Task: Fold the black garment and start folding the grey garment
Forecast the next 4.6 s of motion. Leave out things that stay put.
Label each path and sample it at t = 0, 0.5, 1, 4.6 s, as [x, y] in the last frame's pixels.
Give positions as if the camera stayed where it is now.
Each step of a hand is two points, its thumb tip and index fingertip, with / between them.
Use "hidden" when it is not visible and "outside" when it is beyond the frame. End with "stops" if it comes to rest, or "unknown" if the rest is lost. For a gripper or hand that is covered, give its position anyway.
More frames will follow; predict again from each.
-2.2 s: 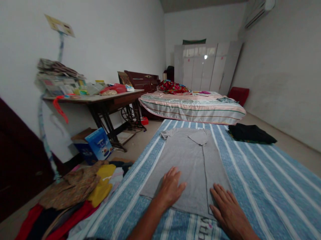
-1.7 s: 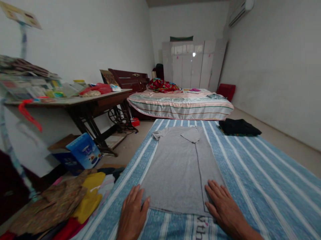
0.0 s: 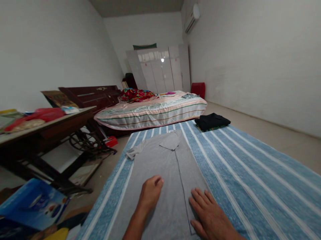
left hand: [162, 179]/[163, 182] [176, 155]/[176, 156] [176, 156]/[177, 156] [163, 146]/[162, 144]
right hand: [195, 223]/[188, 200] [195, 212]/[186, 203] [196, 211]/[187, 204] unknown

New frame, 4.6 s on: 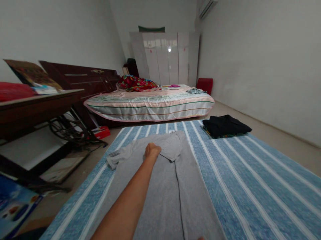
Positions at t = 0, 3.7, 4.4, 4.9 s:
left hand: [159, 150]/[158, 148] [187, 156]/[184, 149] [207, 177]/[200, 163] [205, 202]/[202, 178]

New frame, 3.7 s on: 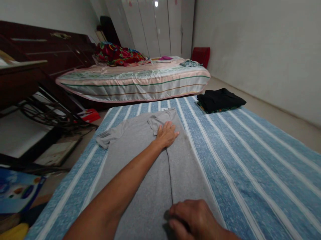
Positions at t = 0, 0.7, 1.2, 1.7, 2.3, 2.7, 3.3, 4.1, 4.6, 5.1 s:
grey T-shirt: [155, 163] [149, 160] [149, 160] [149, 160] [151, 153] [152, 153] [150, 152] stops
left hand: [179, 133]/[176, 127] [198, 150]/[191, 138] [195, 170]/[193, 151] [170, 142]/[171, 143] [171, 109]/[173, 108] [170, 108]/[173, 108] [168, 109]/[168, 109] [166, 111]/[166, 111] [171, 112]/[172, 114] [170, 113]/[172, 112]
right hand: [172, 224]/[171, 224] [200, 175]/[195, 172] [194, 182]/[187, 178] [169, 128]/[166, 124] [162, 134]/[165, 126] stops

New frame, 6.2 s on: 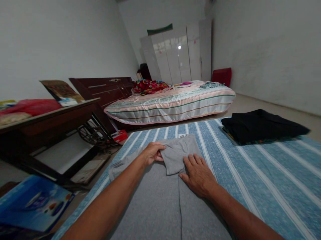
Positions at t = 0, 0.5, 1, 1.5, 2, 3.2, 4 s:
left hand: [167, 149]/[165, 147] [165, 152]/[163, 152] [165, 159]/[165, 160] [174, 169]/[170, 169] [175, 163]/[172, 163] [162, 160]/[160, 163] [162, 160]/[159, 156]
right hand: [180, 174]/[184, 158] [180, 174]/[183, 159] [180, 174]/[183, 159] [180, 174]/[183, 159] [181, 174]/[184, 158] [181, 175]/[180, 158] [183, 174]/[182, 178]

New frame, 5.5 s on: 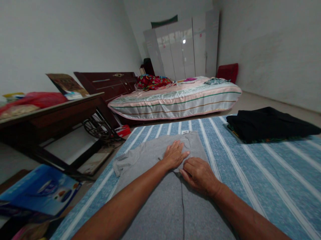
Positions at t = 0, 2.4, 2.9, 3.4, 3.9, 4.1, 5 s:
grey T-shirt: [164, 185] [158, 201] [175, 201] [170, 222] [178, 234] [195, 218] [178, 239]
right hand: [182, 170]/[185, 174] [114, 164]/[120, 158] [153, 136]/[157, 135] [173, 142]/[171, 138] [184, 142]/[181, 136] [181, 146]/[182, 139] unknown

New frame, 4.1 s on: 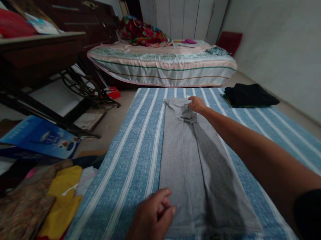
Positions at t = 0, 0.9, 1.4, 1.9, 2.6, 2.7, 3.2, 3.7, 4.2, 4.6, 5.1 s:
left hand: [172, 208]/[174, 195] [164, 236]/[166, 219] unknown

